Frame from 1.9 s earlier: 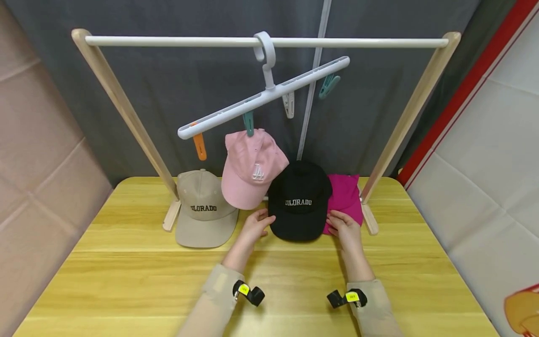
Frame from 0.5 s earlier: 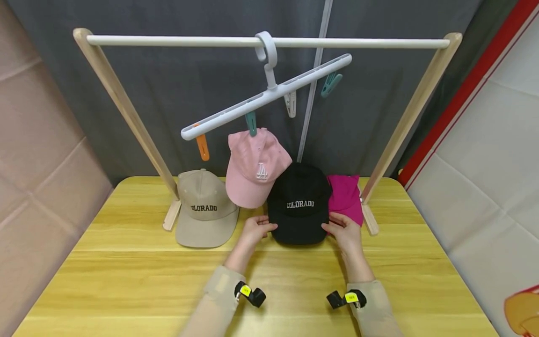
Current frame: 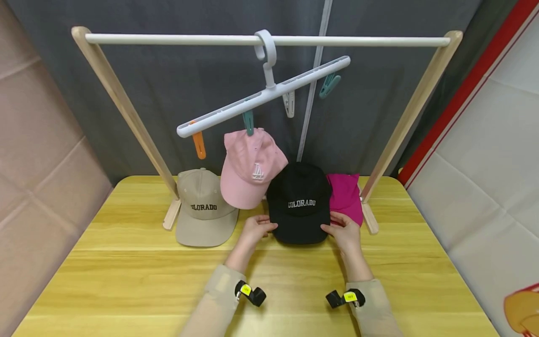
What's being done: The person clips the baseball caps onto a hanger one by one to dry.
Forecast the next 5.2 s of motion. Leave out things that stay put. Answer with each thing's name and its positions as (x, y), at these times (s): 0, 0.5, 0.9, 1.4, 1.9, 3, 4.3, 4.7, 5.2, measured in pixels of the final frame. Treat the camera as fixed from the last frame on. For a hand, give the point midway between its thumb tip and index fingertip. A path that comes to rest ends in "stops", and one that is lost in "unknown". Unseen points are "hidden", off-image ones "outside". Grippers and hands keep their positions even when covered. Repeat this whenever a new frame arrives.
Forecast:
black Colorado baseball cap: (300, 203) (300, 203) (301, 204) (301, 205) (303, 205) (309, 205) (315, 201) stops
left hand: (273, 222) (273, 222) (272, 220) (275, 220) (278, 221) (283, 218) stops
right hand: (327, 220) (328, 219) (328, 220) (329, 220) (331, 218) (333, 222) (337, 218) stops

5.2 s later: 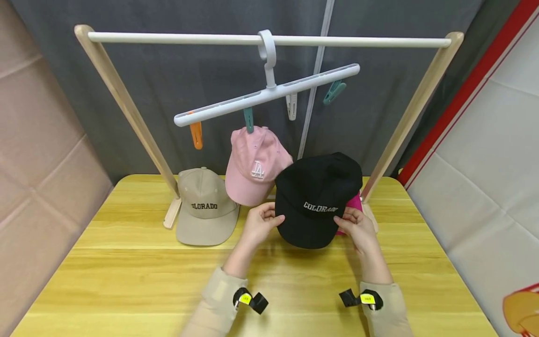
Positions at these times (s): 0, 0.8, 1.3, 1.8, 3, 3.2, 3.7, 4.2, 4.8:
black Colorado baseball cap: (315, 198) (316, 195) (316, 192) (312, 189) (300, 183) stops
left hand: (284, 215) (281, 214) (279, 210) (275, 207) (264, 203) stops
right hand: (339, 215) (340, 214) (340, 213) (336, 211) (327, 201) (328, 201) (332, 194) (344, 176) (333, 151)

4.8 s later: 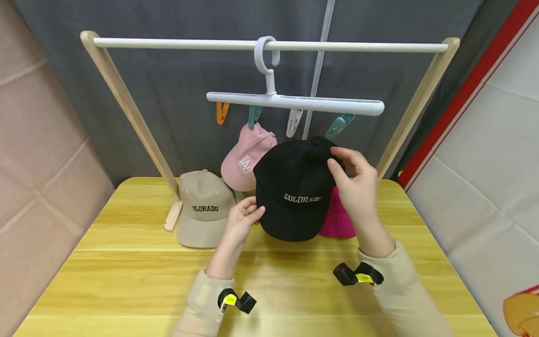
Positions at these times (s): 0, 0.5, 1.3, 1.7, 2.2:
right hand: (332, 153) (314, 143) (300, 128) (296, 120) (296, 110)

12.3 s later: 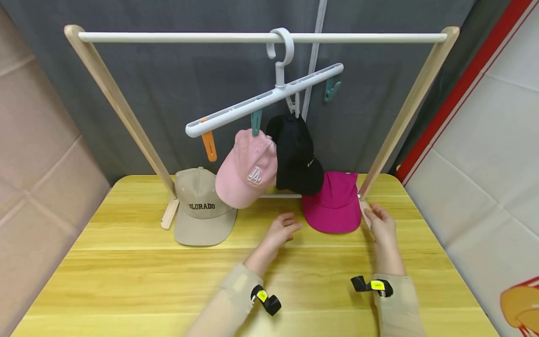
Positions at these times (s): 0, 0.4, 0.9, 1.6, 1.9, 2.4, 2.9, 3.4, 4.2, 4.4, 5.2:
magenta baseball cap: (333, 202) (333, 202) (333, 202) (333, 202) (334, 203) (333, 205) (333, 208) (334, 211) (335, 217) (336, 218) (340, 220)
left hand: (297, 221) (302, 221) (304, 219) (307, 218) (308, 218) (307, 220) (306, 222) (305, 224) (308, 229) (310, 230) (317, 229)
right hand: (372, 208) (371, 210) (369, 212) (365, 213) (363, 213) (363, 215) (363, 218) (361, 223) (360, 226) (361, 227) (366, 225)

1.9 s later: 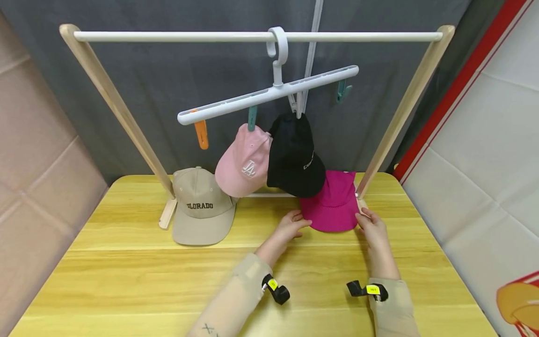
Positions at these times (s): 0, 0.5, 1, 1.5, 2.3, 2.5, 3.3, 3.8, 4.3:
magenta baseball cap: (332, 202) (331, 203) (331, 206) (332, 209) (333, 216) (333, 217) (338, 218) (344, 222) (352, 225)
left hand: (306, 217) (305, 219) (304, 221) (303, 223) (306, 228) (308, 229) (314, 227) (321, 230) (327, 231)
right hand: (361, 212) (361, 214) (360, 217) (359, 222) (358, 225) (359, 226) (364, 223) (371, 227) (379, 233)

